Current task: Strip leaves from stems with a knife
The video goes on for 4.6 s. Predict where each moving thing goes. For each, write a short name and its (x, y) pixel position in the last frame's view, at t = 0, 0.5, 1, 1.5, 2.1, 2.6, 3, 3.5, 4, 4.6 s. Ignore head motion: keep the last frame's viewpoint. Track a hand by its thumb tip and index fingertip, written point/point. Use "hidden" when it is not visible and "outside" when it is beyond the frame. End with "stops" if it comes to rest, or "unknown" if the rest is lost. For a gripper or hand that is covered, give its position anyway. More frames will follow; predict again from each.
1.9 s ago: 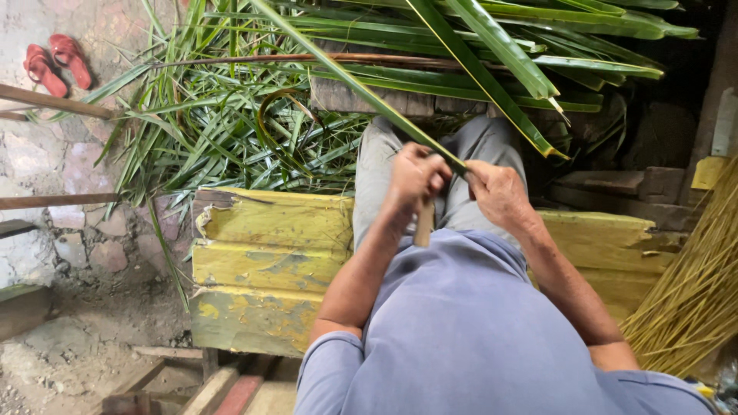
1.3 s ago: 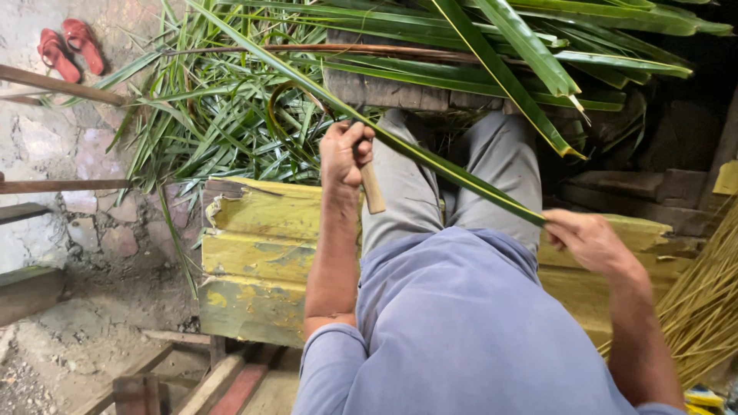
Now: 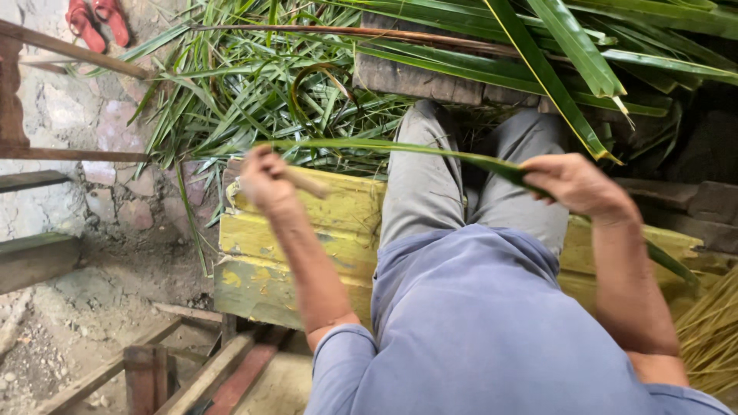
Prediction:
wooden-handled knife: (283, 173) (310, 175) (387, 182) (461, 192) (470, 180) (445, 174) (327, 136) (385, 183) (452, 205) (459, 213)
palm leaflet stem (thin midrib): (461, 157) (502, 94) (454, 131) (428, 92) (439, 59) (600, 135) (554, 106) (516, 82) (458, 75) (457, 73)
green palm leaf blade strip: hidden hidden hidden hidden (407, 88) (408, 117) (297, 104) (285, 80) stops
left hand: (256, 152)/(257, 149) (289, 157)/(290, 158) (382, 148)/(376, 151) (472, 141)/(464, 151) (479, 128)/(466, 132) (449, 129)/(436, 129) (293, 98)/(285, 98) (388, 130)/(388, 124) (484, 162)/(492, 148) (491, 167)/(496, 151)
right hand: (526, 180)/(513, 173) (547, 16)/(536, 18) (562, 227)/(562, 228) (501, 174)/(508, 155) (495, 142)/(500, 137) (626, 109)/(624, 123) unknown

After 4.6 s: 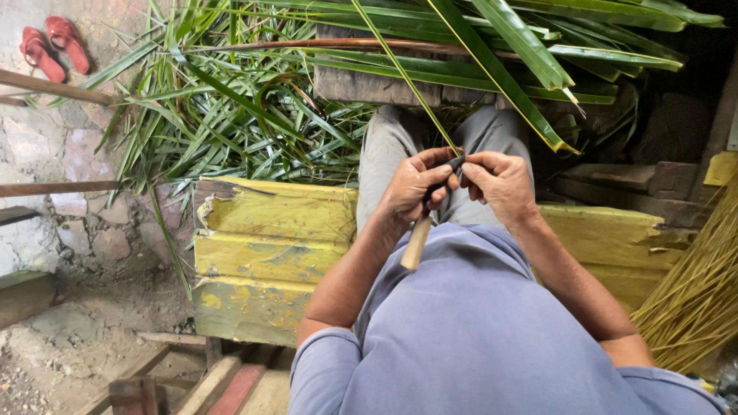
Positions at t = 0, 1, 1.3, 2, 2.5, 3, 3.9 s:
wooden-handled knife: (426, 214) (380, 162) (338, 135) (423, 218) (422, 220) (429, 219) (369, 167)
palm leaflet stem (thin midrib): (408, 78) (382, 97) (370, 104) (381, 82) (383, 84) (371, 91) (368, 112)
left hand: (451, 167)/(455, 152) (387, 116)/(381, 102) (338, 89)/(326, 76) (445, 180)/(447, 161) (446, 180)/(449, 168) (448, 175)/(451, 164) (375, 123)/(369, 110)
right hand: (465, 165)/(463, 163) (497, 201)/(490, 195) (522, 212)/(516, 204) (466, 176)/(464, 172) (461, 181)/(463, 176) (459, 175)/(456, 171) (499, 220)/(497, 211)

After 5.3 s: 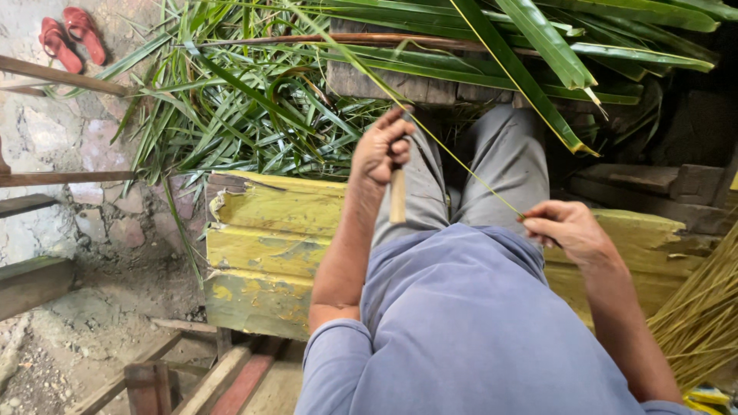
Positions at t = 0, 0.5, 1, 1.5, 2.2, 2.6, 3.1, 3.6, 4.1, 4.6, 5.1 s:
wooden-handled knife: (398, 169) (396, 168) (430, 196) (425, 194) (348, 162) (433, 210) (421, 197) (403, 181) (367, 152) (317, 135) (396, 198)
palm leaflet stem (thin midrib): (406, 108) (410, 117) (412, 105) (414, 105) (439, 117) (409, 109) (409, 112) (410, 124) (427, 154) (483, 206) (463, 125)
left hand: (405, 122)/(409, 110) (399, 118)/(394, 107) (439, 148)/(436, 128) (436, 145)/(438, 128) (346, 108)/(348, 109) (449, 167)/(452, 150) (434, 151)/(436, 136) (407, 133)/(408, 119) (356, 108)/(352, 95) (297, 94)/(295, 83) (413, 150)/(410, 126)
right hand: (526, 224)/(523, 219) (560, 259)/(552, 242) (490, 193)/(491, 191) (500, 205)/(499, 203) (529, 209)/(527, 204) (495, 195)/(492, 192) (500, 208)/(497, 206) (510, 220)/(507, 219) (546, 244)/(540, 250) (574, 256)/(568, 261) (524, 203)/(520, 200)

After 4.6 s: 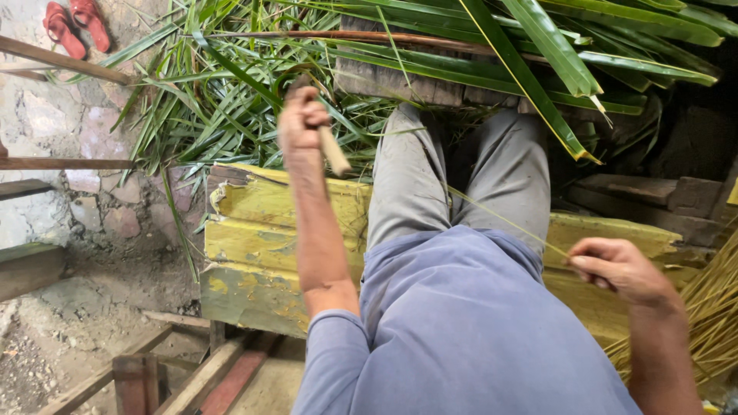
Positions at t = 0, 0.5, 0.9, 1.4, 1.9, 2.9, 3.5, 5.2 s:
wooden-handled knife: (323, 130) (400, 195) (443, 217) (417, 185) (360, 155) (455, 210) (410, 172) (328, 159)
palm leaflet stem (thin midrib): (484, 209) (469, 126) (436, 104) (431, 121) (471, 168) (432, 87) (463, 150) hidden
left hand: (305, 88)/(303, 76) (420, 148)/(418, 124) (472, 173)/(477, 158) (431, 136)/(432, 121) (354, 103)/(348, 88) (480, 162)/(483, 147) (414, 121)/(413, 106) (311, 115)/(311, 102)
right hand: (573, 261)/(567, 266) (526, 207)/(522, 203) (497, 184)/(493, 183) (522, 212)/(519, 212) (586, 243)/(578, 243) (494, 164)/(495, 161) (530, 212)/(529, 203) (711, 243)/(720, 229)

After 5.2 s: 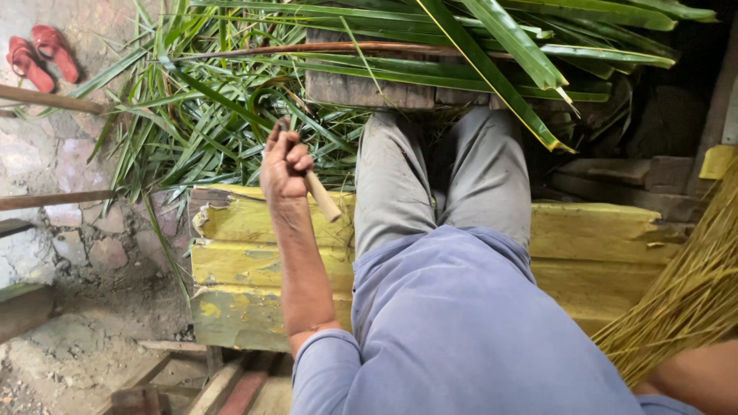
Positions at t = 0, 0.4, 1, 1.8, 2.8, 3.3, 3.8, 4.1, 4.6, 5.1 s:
wooden-handled knife: (308, 174) (380, 203) (396, 196) (388, 196) (403, 216) (386, 194) (370, 180) (329, 180) (416, 230) (387, 210)
palm leaflet stem (thin midrib): hidden hidden (483, 164) (437, 168) (424, 160) (430, 171) (432, 180) (445, 174) (428, 163) (436, 184)
left hand: (286, 133)/(285, 120) (384, 158)/(382, 140) (395, 148)/(391, 143) (387, 149)/(388, 137) (423, 171)/(425, 155) (395, 145)/(397, 133) (369, 134)/(364, 129) (325, 137)/(314, 137) (438, 185)/(444, 170) (398, 162)/(399, 145)

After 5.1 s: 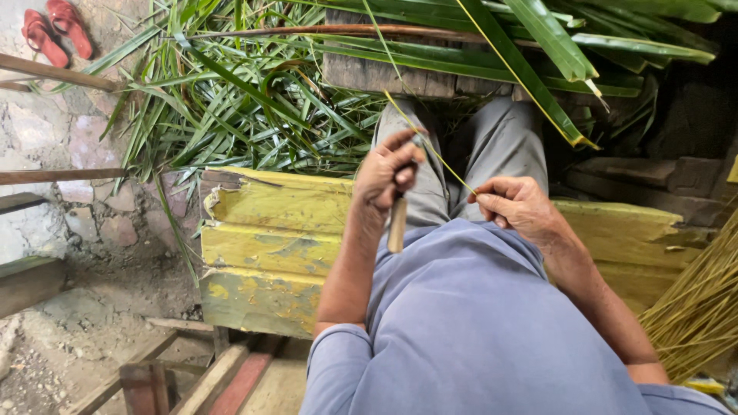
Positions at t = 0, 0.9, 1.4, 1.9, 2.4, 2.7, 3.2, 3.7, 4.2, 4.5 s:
wooden-handled knife: (401, 197) (431, 221) (414, 201) (374, 169) (436, 220) (435, 217) (367, 166) (441, 220) (368, 205) (257, 227)
palm leaflet stem (thin midrib): (453, 172) (458, 152) (458, 166) (460, 183) (462, 141) (464, 150) (476, 191) (466, 154) (478, 196) (489, 178)
left hand: (415, 147)/(417, 130) (454, 174)/(459, 152) (428, 149)/(432, 132) (361, 120)/(350, 109) (465, 175)/(471, 152) (463, 169)/(469, 153) (362, 111)/(357, 98) (469, 175)/(477, 156) (365, 153)/(366, 136) (227, 187)/(220, 171)
right hand: (479, 200)/(473, 198) (480, 180)/(476, 176) (487, 195)/(482, 190) (488, 200)/(483, 195) (489, 175)/(484, 176) (489, 184)/(485, 184) (504, 213)/(499, 214) (492, 186)/(488, 184) (503, 210)/(494, 208) (531, 171)/(529, 171)

